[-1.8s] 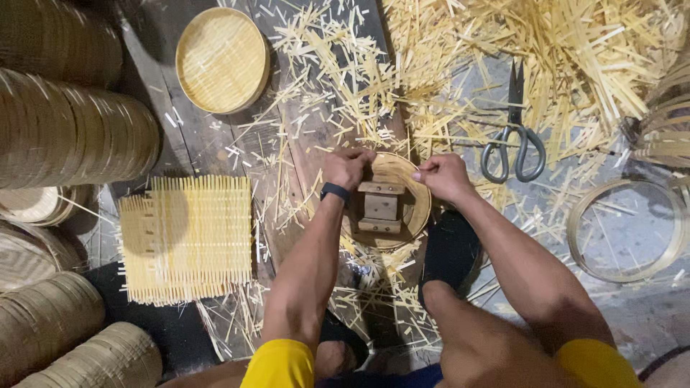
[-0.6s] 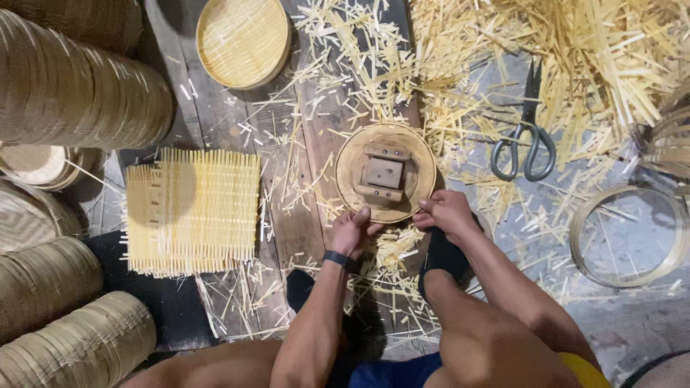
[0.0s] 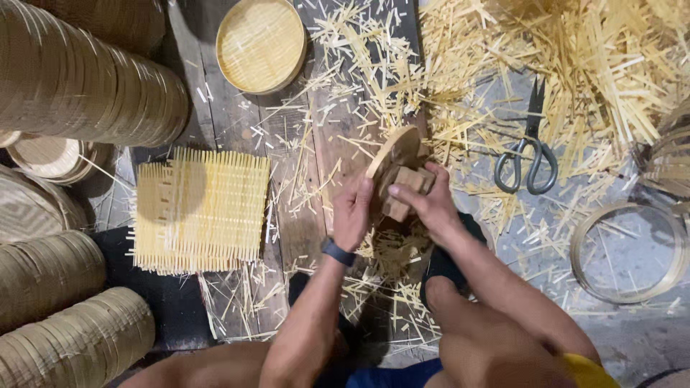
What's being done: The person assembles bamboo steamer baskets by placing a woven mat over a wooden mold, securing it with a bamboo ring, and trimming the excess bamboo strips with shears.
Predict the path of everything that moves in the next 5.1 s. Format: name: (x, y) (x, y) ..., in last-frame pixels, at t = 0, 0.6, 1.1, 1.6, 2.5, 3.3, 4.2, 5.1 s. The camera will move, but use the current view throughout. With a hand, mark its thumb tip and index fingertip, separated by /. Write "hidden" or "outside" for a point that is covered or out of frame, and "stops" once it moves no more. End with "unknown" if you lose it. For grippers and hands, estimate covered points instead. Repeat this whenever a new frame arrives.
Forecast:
round wooden mold with handle: (401, 181) (428, 177) (447, 210) (431, 223) (442, 219) (397, 184) (383, 176) hidden
round woven bamboo basket: (388, 170) (362, 173) (342, 177) (290, 43) (256, 28) (269, 54) stops
square woven bamboo mat: (219, 206) (219, 206) (219, 206) (219, 206) (219, 206) (219, 206) (213, 209) (377, 179)
left hand: (367, 180)/(370, 163) (317, 155)/(325, 159) (387, 161)/(365, 148) (296, 119)/(306, 93) (275, 90)/(278, 71) (345, 167)/(349, 165) (250, 221)/(233, 202) (332, 192)/(321, 184)
right hand: (392, 192)/(430, 159) (465, 189)/(434, 169) (495, 227)/(462, 203) (463, 232)/(445, 209) (481, 221)/(455, 212) (443, 170)/(428, 171) (448, 200)/(439, 202) (421, 186)/(430, 179)

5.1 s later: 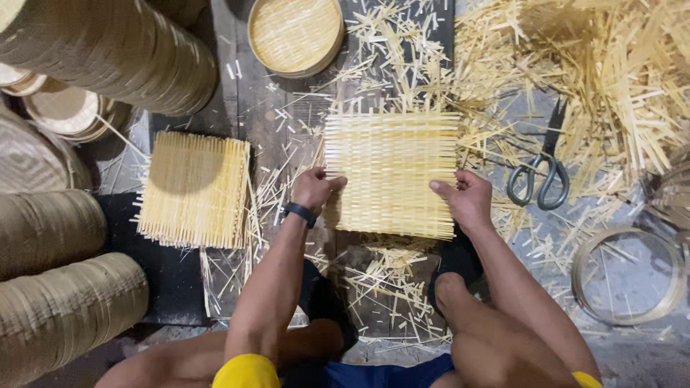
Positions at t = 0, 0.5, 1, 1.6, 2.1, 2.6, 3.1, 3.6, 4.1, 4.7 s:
thin bamboo ring: hidden hidden (674, 313) (510, 313) (470, 316) (403, 208) (388, 173) (400, 166) stops
left hand: (344, 181)/(332, 173) (321, 177)/(303, 169) (310, 168)/(297, 155) (445, 215)/(439, 243) (377, 169)/(395, 230) (338, 150)/(350, 161) (319, 137)/(331, 146) (350, 166)/(344, 160) (349, 168)/(343, 166) (351, 169)/(346, 168)
right hand: (432, 185)/(441, 180) (550, 216)/(576, 213) (639, 317)/(640, 314) (511, 267)/(531, 237) (408, 233)/(418, 237) (505, 163)/(476, 180) (459, 164)/(456, 158) (451, 165)/(451, 154) (449, 164)/(453, 160) (452, 170)/(458, 165)

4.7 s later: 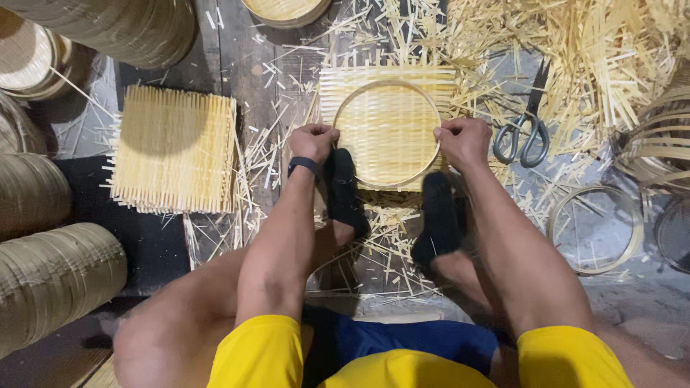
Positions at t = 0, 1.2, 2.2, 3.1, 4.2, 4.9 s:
round wooden mold with handle: hidden hidden (390, 105) (392, 134) (395, 149) (392, 144)
square woven bamboo mat: (387, 127) (392, 116) (399, 117) (392, 134) (393, 148) (388, 143)
thin bamboo ring: (387, 134) (396, 121) (396, 120) (388, 134) (392, 148) (388, 143)
large metal shears: (529, 116) (529, 116) (529, 116) (511, 180) (452, 124) (452, 126)
left hand: (337, 131)/(331, 130) (386, 66)/(384, 68) (365, 152)/(380, 142) (404, 156)/(373, 103) (399, 177)/(409, 122) (394, 161)/(382, 110)
right hand: (439, 131)/(445, 126) (384, 121)/(402, 90) (531, 154)/(546, 158) (493, 188)/(488, 204) (460, 137)/(477, 123) (464, 135)/(471, 129)

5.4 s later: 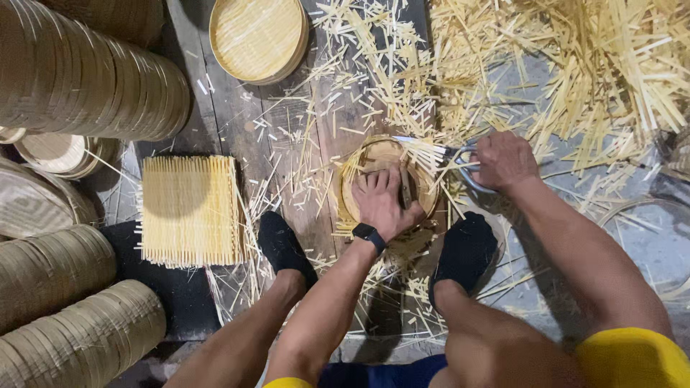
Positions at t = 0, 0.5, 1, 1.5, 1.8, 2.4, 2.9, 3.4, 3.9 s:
round wooden mold with handle: (391, 185) (394, 190) (387, 180) (390, 179) (393, 180) (392, 180) (394, 186) (393, 188) (405, 195)
square woven bamboo mat: (389, 185) (390, 190) (383, 180) (390, 179) (393, 180) (389, 180) (392, 184) (393, 186) (405, 192)
thin bamboo ring: (389, 185) (392, 190) (384, 180) (390, 179) (393, 180) (389, 180) (392, 184) (393, 186) (405, 192)
large metal shears: (450, 156) (433, 149) (438, 148) (445, 147) (447, 148) (454, 151) (441, 149) (544, 130) (543, 130)
left hand: (416, 206)/(392, 160) (404, 222)/(409, 174) (411, 189)/(368, 153) (407, 207)/(394, 152) (399, 211)/(406, 156) (417, 200)/(394, 151) (404, 213)/(412, 166) (380, 151)/(375, 132) (405, 143)/(398, 137)
right hand: (465, 167)/(484, 151) (466, 147)/(473, 138) (451, 165)/(478, 145) (468, 161)/(481, 155) (461, 155)/(477, 146) (469, 160)/(488, 150) (461, 159)/(482, 146) (521, 159)/(565, 142) (441, 172)/(450, 176)

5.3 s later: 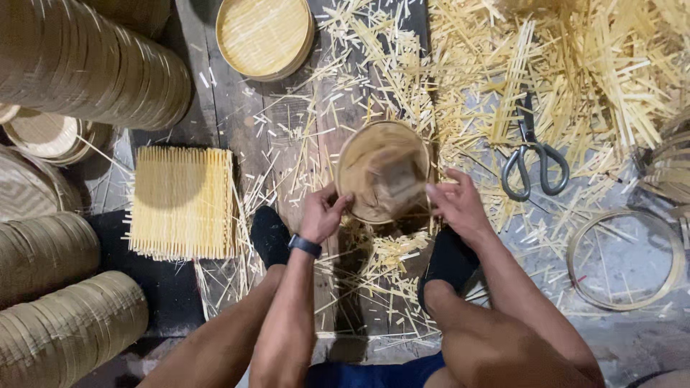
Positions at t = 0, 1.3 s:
round wooden mold with handle: (386, 175) (483, 191)
square woven bamboo mat: (383, 172) (353, 171)
thin bamboo ring: (383, 172) (353, 171)
left hand: (351, 196)/(352, 187) (373, 178)/(364, 158)
right hand: (429, 190)/(446, 174) (506, 209)/(489, 195)

